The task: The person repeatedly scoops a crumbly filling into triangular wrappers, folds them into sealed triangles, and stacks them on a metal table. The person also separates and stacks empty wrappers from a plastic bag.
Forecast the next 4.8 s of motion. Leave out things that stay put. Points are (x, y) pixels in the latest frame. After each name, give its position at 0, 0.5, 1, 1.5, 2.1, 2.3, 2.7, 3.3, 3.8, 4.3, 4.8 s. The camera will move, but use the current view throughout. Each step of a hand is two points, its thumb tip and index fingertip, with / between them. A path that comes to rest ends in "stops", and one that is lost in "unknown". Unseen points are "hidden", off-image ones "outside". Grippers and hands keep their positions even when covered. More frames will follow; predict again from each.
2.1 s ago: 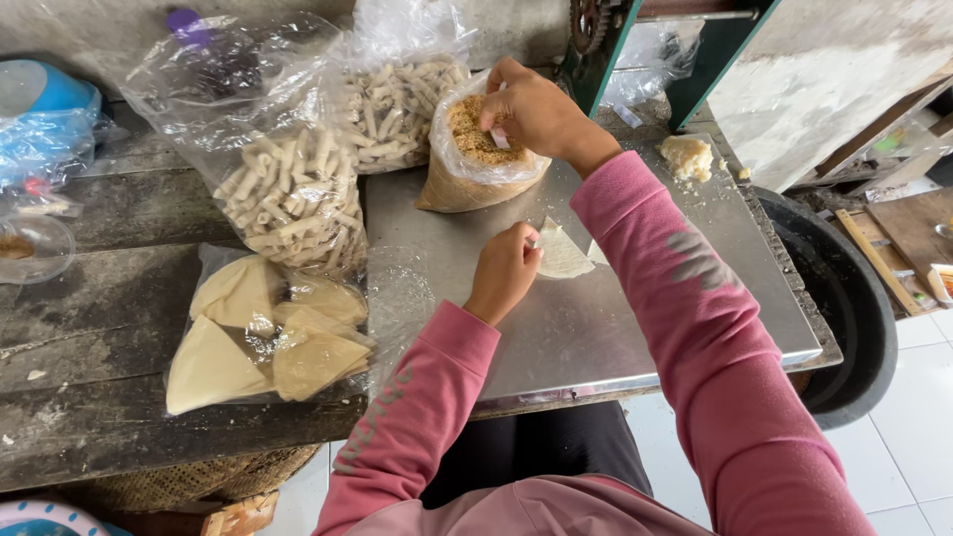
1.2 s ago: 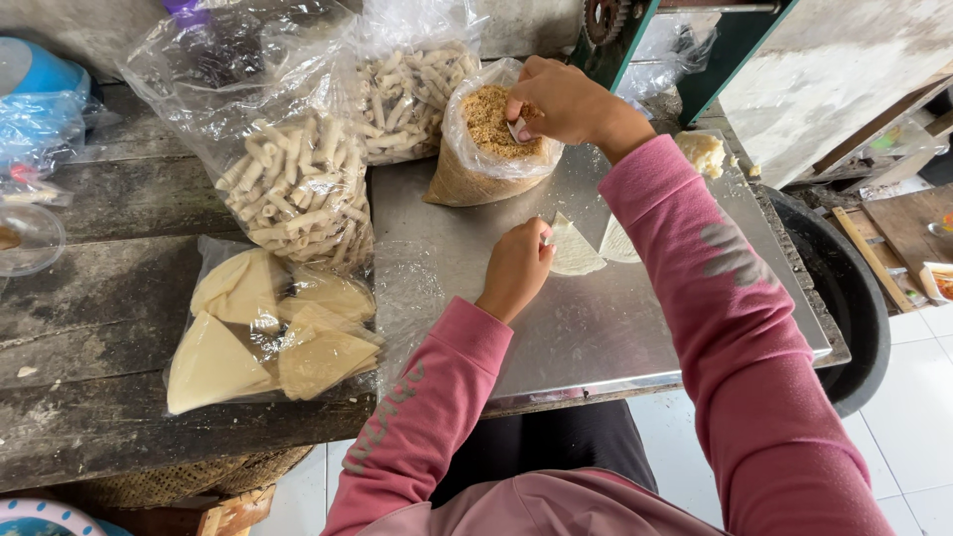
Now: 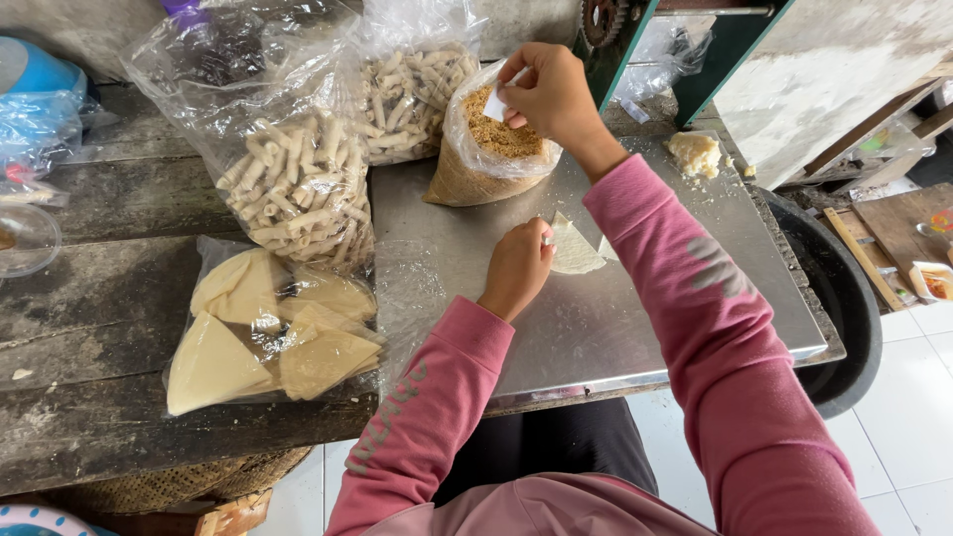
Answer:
small white plastic scoop: (496, 106) (485, 126) (523, 106) (584, 228) (564, 252) (578, 254) (586, 166) (518, 135) stops
left hand: (553, 245)/(547, 236) (554, 243)/(547, 236) (550, 247)/(544, 239) (545, 254)/(538, 245) (543, 256)/(540, 244) (544, 256)/(540, 244) (554, 245)/(546, 244) (562, 258)/(555, 242) (567, 257)/(561, 241) (571, 252)/(564, 237) (558, 251)/(557, 238)
right hand: (501, 88)/(505, 85) (490, 121)/(495, 120) (527, 102)/(530, 100) (590, 216)/(592, 219) (576, 243)/(578, 234) (588, 247)/(590, 241) (608, 150)/(614, 151) (601, 262)/(616, 256) (603, 259)/(614, 257) (594, 258)/(600, 242) (594, 263)/(595, 241)

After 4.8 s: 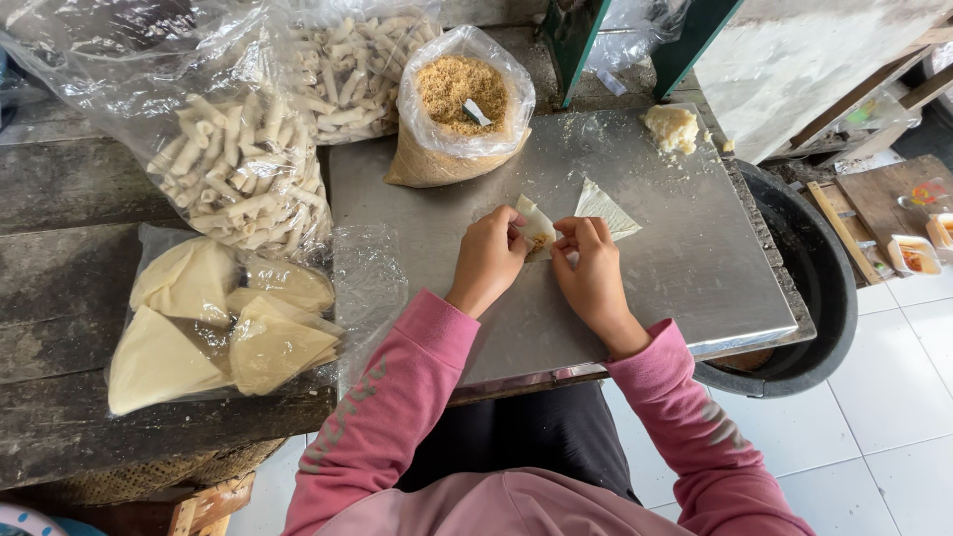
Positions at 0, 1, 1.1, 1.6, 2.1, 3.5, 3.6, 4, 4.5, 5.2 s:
left hand: (522, 237)/(521, 224) (528, 249)/(527, 236) (529, 263)/(526, 247) (533, 241)/(521, 237) (521, 247)/(520, 247) (519, 243)/(514, 248) (528, 231)/(519, 236) (524, 226)/(518, 228) (526, 237)/(511, 237) (516, 226)/(512, 226)
right hand: (558, 250)/(559, 227) (549, 254)/(536, 242) (548, 256)/(535, 243) (539, 241)/(535, 237) (540, 257)/(544, 245) (540, 244)/(543, 232) (536, 236)/(541, 224) (535, 228)/(541, 221) (538, 228)/(543, 222) (543, 234)/(530, 223)

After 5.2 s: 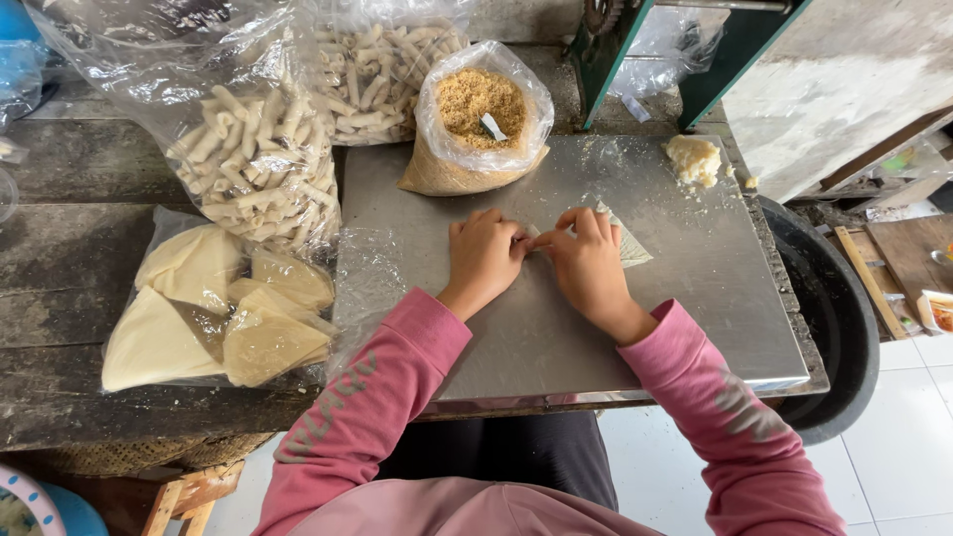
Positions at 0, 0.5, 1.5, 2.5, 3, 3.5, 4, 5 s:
triangular pastry wrapper: (533, 238) (524, 222) (531, 218) (537, 218) (540, 219) (538, 225) (542, 224) (541, 217)
left hand: (526, 243)/(523, 242) (516, 241)/(526, 216) (518, 222)/(517, 217) (524, 227)/(520, 224) (525, 228)/(523, 226) stops
right hand: (553, 253)/(540, 241) (553, 235)/(530, 204) (550, 234)/(543, 210) (729, 220)/(692, 193) (595, 215)/(594, 193) (554, 233)/(552, 211) (551, 231)/(546, 220) (571, 219)/(554, 205)

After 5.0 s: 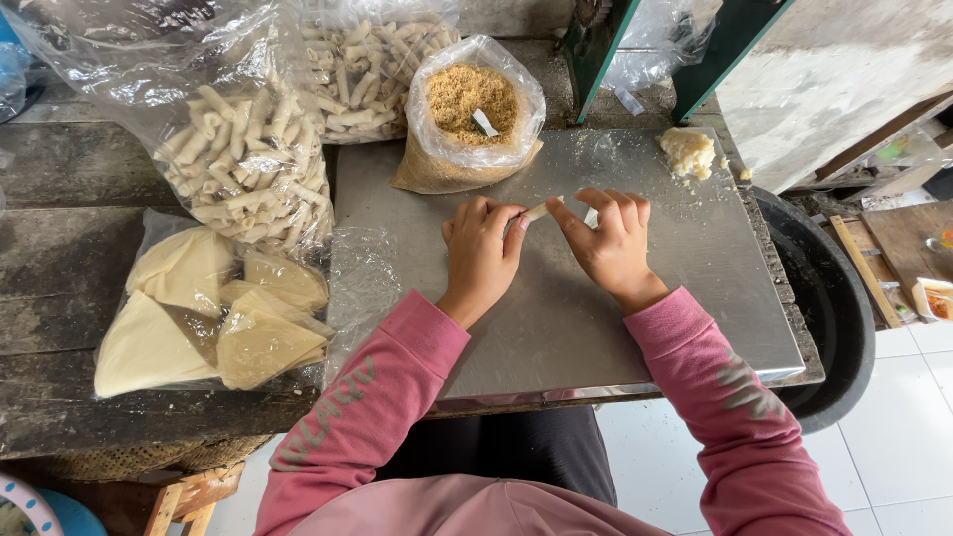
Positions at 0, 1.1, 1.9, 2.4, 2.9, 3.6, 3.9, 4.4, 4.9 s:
small white plastic scoop: (484, 124) (484, 124) (484, 124) (484, 124) (484, 124) (478, 115) (487, 121) (512, 78) (492, 70)
triangular pastry wrapper: (593, 219) (593, 219) (593, 219) (598, 241) (552, 249) (513, 254) (513, 257) (508, 256) (505, 254)
left hand: (526, 221)/(524, 216) (525, 218)/(523, 213) (380, 129)/(373, 114) (354, 111)/(347, 95) (534, 232)/(526, 231) (528, 250)/(520, 236) stops
right hand: (566, 213)/(548, 200) (563, 223)/(541, 207) (586, 203)/(585, 194) (596, 256)/(595, 242) (549, 235)/(546, 221) (482, 116)/(495, 112) (479, 108)/(488, 104) (506, 67)/(497, 49) (501, 62)/(495, 55)

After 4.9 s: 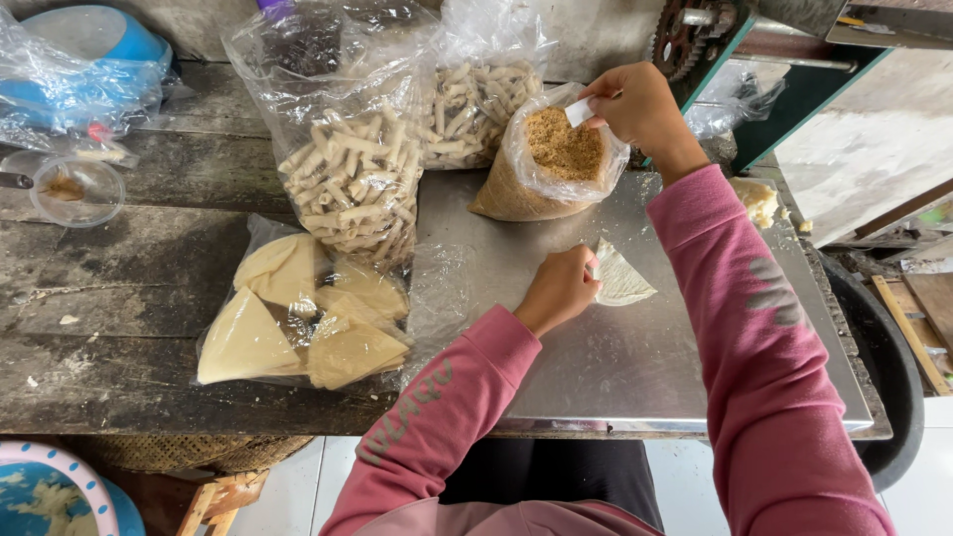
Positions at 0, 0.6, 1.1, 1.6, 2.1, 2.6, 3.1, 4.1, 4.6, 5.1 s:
small white plastic scoop: (579, 112) (614, 54) (683, 15) (573, 111) (565, 127) (589, 126) (607, 270) (621, 291) (583, 168) (578, 166)
triangular pastry wrapper: (618, 278) (615, 278) (612, 279) (606, 278) (601, 279) (602, 280) (598, 283) (597, 284) (599, 288) (606, 286)
left hand: (598, 282)/(593, 267) (597, 285)/(591, 264) (596, 286)/(590, 262) (591, 284)/(587, 263) (580, 280)/(581, 260) (581, 278)/(580, 266) (572, 286)/(572, 271) (575, 285)/(576, 272) (585, 273)/(580, 271) (591, 290)/(584, 274)
right hand: (589, 106)/(584, 99) (633, 47)/(662, 21) (711, 10)/outside (592, 86)/(587, 84) (570, 121)/(572, 114) (604, 117)/(604, 115) (621, 260)/(620, 254) (634, 286)/(628, 282) (621, 126)/(617, 119) (633, 312)/(647, 302)

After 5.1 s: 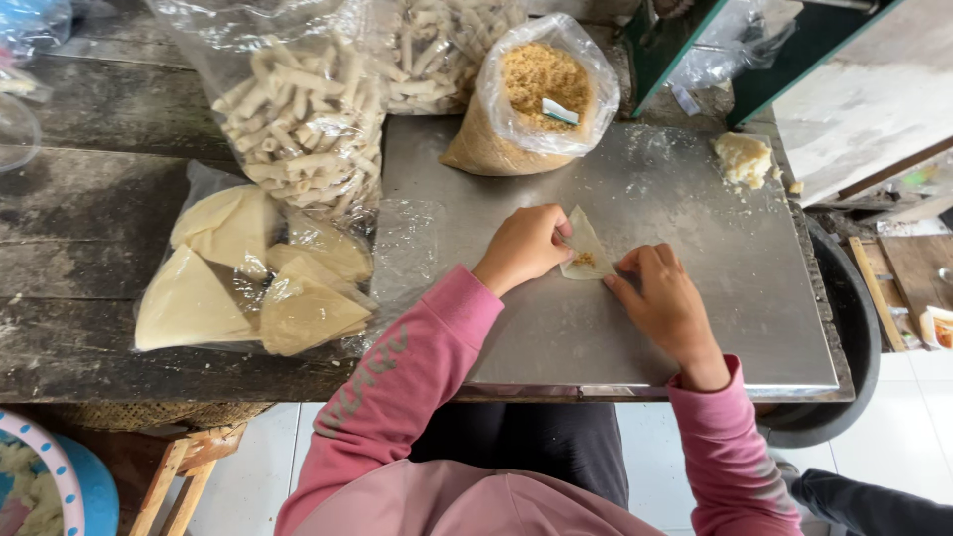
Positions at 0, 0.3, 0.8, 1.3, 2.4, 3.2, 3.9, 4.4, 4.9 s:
triangular pastry wrapper: (584, 250) (587, 249) (587, 248) (587, 247) (582, 238) (577, 231) stops
right hand: (613, 276)/(628, 265) (612, 265)/(620, 261) (612, 260)/(621, 259) (613, 259)/(624, 259) (577, 280)/(578, 257) (584, 259)/(585, 253) (585, 255)/(589, 245) (574, 242)/(587, 239) (586, 244)/(590, 235)

